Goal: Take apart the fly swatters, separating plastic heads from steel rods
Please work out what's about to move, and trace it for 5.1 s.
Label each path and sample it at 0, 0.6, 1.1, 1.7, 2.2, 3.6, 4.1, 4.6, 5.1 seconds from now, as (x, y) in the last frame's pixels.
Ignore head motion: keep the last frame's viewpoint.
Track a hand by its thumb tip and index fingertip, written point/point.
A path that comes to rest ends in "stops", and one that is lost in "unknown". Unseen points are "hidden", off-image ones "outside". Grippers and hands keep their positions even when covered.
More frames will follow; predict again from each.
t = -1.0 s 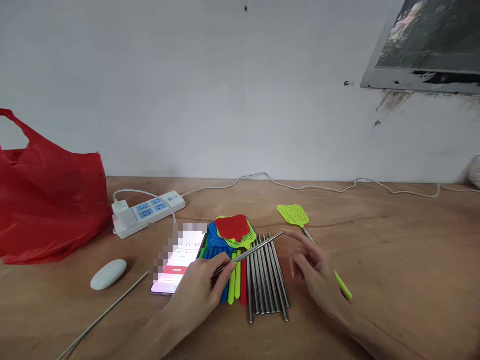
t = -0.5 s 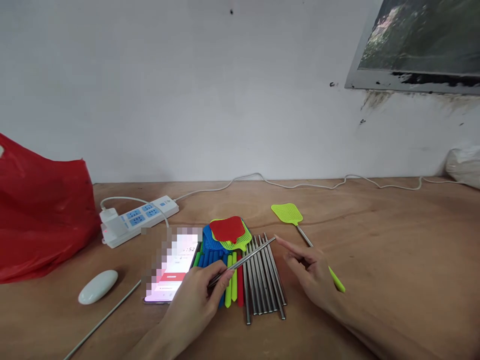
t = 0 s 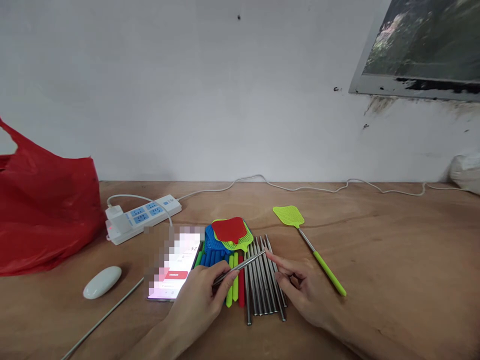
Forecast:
steel rod: (240, 266) (240, 268) (250, 272) (302, 268) (278, 268) hidden hidden hidden hidden
bunch of steel rods: (263, 280) (263, 280) (263, 280) (263, 280) (263, 280) (263, 272) stops
left hand: (237, 271)/(228, 292) (238, 271)/(229, 293) (250, 281)/(244, 300) (253, 323)/(253, 300) (255, 322)/(257, 296) (252, 310)/(257, 287) (253, 309)/(258, 286) (254, 309)/(256, 284) (250, 307)/(257, 288)
right hand: (276, 274)/(259, 252) (278, 276)/(258, 256) (268, 258)/(261, 262) (288, 231)/(284, 233) (272, 261)/(267, 246) (275, 310)/(291, 299) (272, 310)/(289, 300) (273, 310)/(289, 299) (296, 237)/(299, 237)

